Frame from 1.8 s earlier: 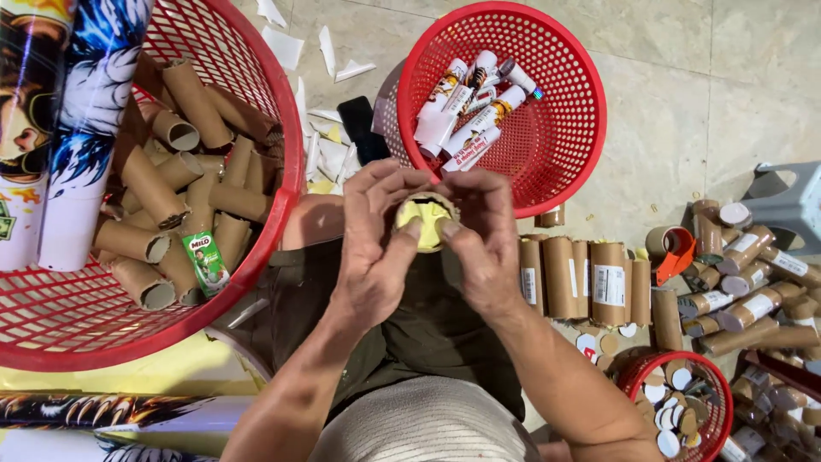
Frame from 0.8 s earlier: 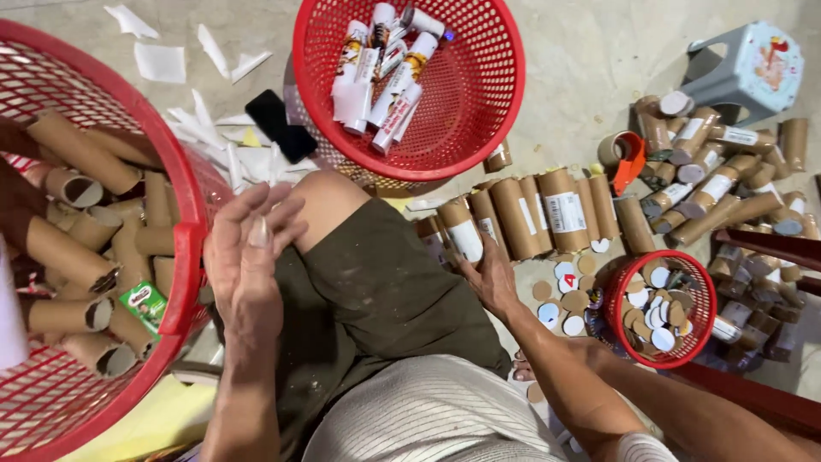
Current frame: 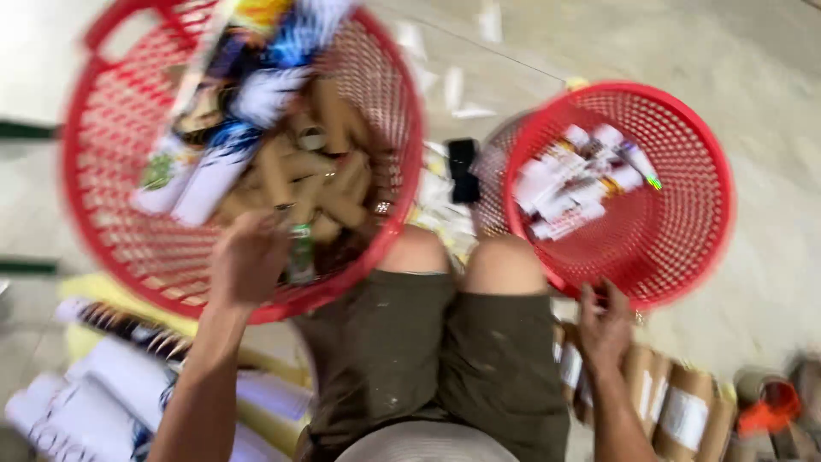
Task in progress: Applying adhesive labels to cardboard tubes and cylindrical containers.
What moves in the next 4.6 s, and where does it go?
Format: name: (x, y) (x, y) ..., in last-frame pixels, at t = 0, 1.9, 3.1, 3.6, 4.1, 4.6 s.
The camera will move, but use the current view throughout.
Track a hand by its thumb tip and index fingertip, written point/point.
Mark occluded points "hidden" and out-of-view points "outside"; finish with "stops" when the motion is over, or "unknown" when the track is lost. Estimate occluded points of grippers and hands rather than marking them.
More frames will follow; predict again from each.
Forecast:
red holographic sticker roll: (641, 166) (684, 113) (494, 234) (497, 227) stops
white shipping label: hidden (674, 130) (490, 234) stops
left hand: (286, 230)/(276, 213) (399, 324)/(396, 297) (492, 258)/(494, 208) (496, 241)/(493, 201) (486, 235)/(486, 216) (497, 249)/(471, 210)
right hand: (584, 287)/(601, 279) (661, 125)/(674, 129) (522, 228)/(541, 203) (522, 223)/(539, 208) (519, 218)/(535, 207) (517, 208)/(532, 202)

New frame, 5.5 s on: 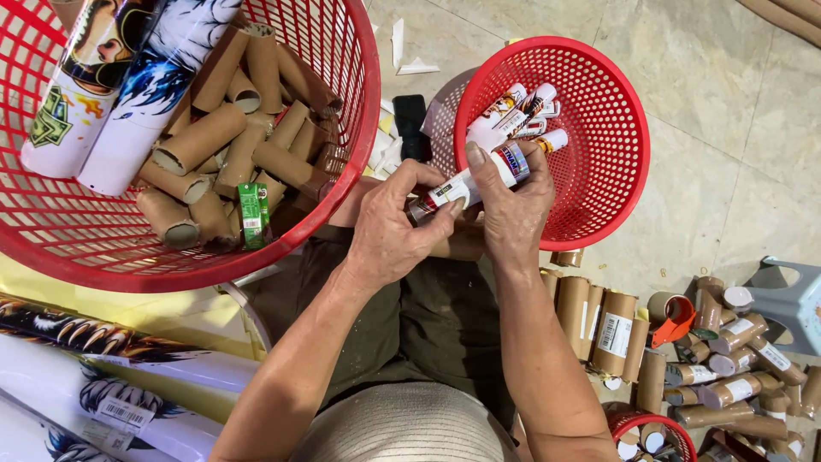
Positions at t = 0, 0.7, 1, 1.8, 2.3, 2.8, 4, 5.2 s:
red holographic sticker roll: (470, 184) (470, 178) (468, 181) (475, 167) (440, 202) (422, 376) (421, 337) (421, 337)
white shipping label: (464, 187) (464, 182) (464, 183) (467, 174) (491, 182) (518, 250) (429, 245) (445, 241)
left hand: (461, 208)/(445, 184) (451, 202)/(439, 179) (448, 205)/(449, 171) (449, 203)/(457, 179) (449, 209)/(446, 158) (390, 403)/(411, 350) (445, 252)/(447, 226) (451, 258)/(479, 227)
right hand: (476, 151)/(496, 150) (480, 144)/(496, 149) (477, 145)/(496, 148) (489, 129)/(501, 130) (505, 183)/(520, 176) (545, 248)/(553, 228) (470, 248)/(463, 247) (479, 245)/(473, 249)

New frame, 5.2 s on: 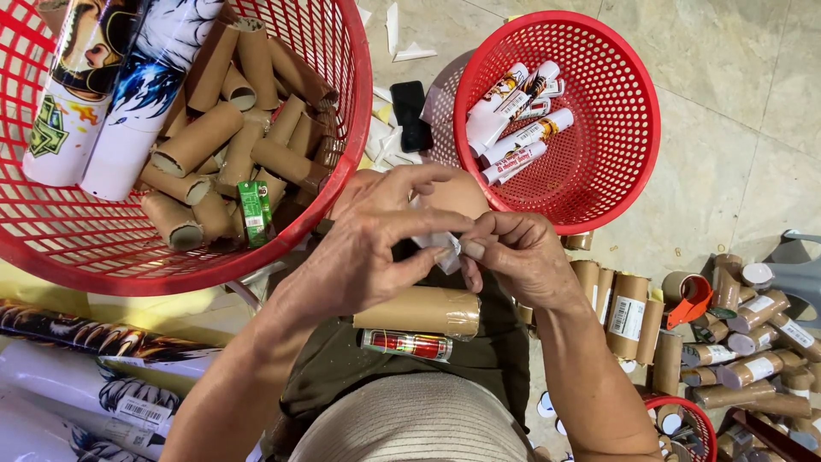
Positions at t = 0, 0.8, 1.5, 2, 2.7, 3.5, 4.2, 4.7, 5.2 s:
cardboard tube with taped end: (417, 312) (417, 312) (417, 304) (417, 203) (429, 197) (444, 194) (442, 212) (451, 191) (415, 257)
white shipping label: (436, 241) (434, 274) (492, 224) (446, 235) (435, 226) (443, 225) (432, 216) (435, 202) (400, 259)
left hand: (441, 259)/(468, 228) (385, 294)/(387, 294) (404, 328)/(403, 245) (357, 173)/(404, 200) (422, 213)/(407, 192) (431, 219)/(415, 188) (397, 187)/(425, 213) (443, 242)/(427, 199) (405, 298)/(388, 238)
right hand: (472, 244)/(467, 247) (509, 145)/(520, 144) (520, 214)/(527, 204) (467, 224)/(473, 211) (449, 214)/(457, 203) (464, 193)/(489, 156) (460, 211)/(489, 156) (457, 206)/(493, 154) (406, 369)/(419, 311)

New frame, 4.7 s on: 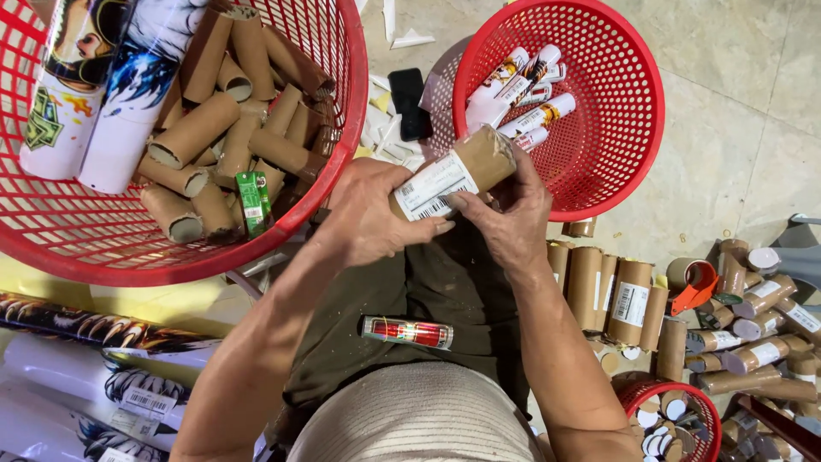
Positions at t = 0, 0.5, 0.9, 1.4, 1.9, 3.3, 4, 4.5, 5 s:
cardboard tube with taped end: (452, 176) (416, 244) (416, 296) stops
red holographic sticker roll: (407, 332) (390, 334) (417, 379) (492, 298) (511, 251) (487, 250) (501, 251) (518, 249) (517, 228)
white shipping label: (435, 187) (400, 246) (415, 295) stops
yellow paper sheet: hidden hidden hidden hidden hidden hidden (89, 301) (274, 280) (449, 135)
left hand: (443, 229)/(427, 186) (406, 285)/(388, 225) (362, 274)/(345, 227) (60, 294)/(67, 302) (164, 314)/(143, 282) (163, 289)/(131, 271) (109, 276)/(100, 263) (193, 285)/(179, 255) (404, 121)/(406, 119)
right hand: (458, 192)/(494, 138) (408, 357)/(420, 299) (443, 399)/(431, 356) (512, 303)/(498, 261) (518, 262)/(514, 231) (509, 247)/(505, 220) (514, 253)/(512, 222) (533, 248)/(541, 208) (504, 234)/(524, 193)

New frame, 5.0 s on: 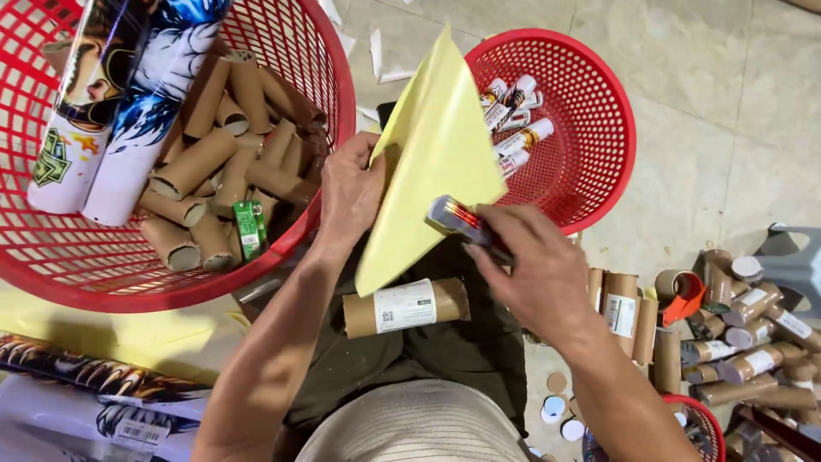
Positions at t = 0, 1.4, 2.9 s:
red holographic sticker roll: (468, 227) (444, 216) hidden
yellow paper sheet: (430, 160) (435, 178) (426, 169)
left hand: (388, 150)/(390, 148) (421, 233)/(426, 206) (422, 229)/(419, 220)
right hand: (481, 246)/(495, 207) (475, 275)/(458, 242) (446, 246)/(442, 218)

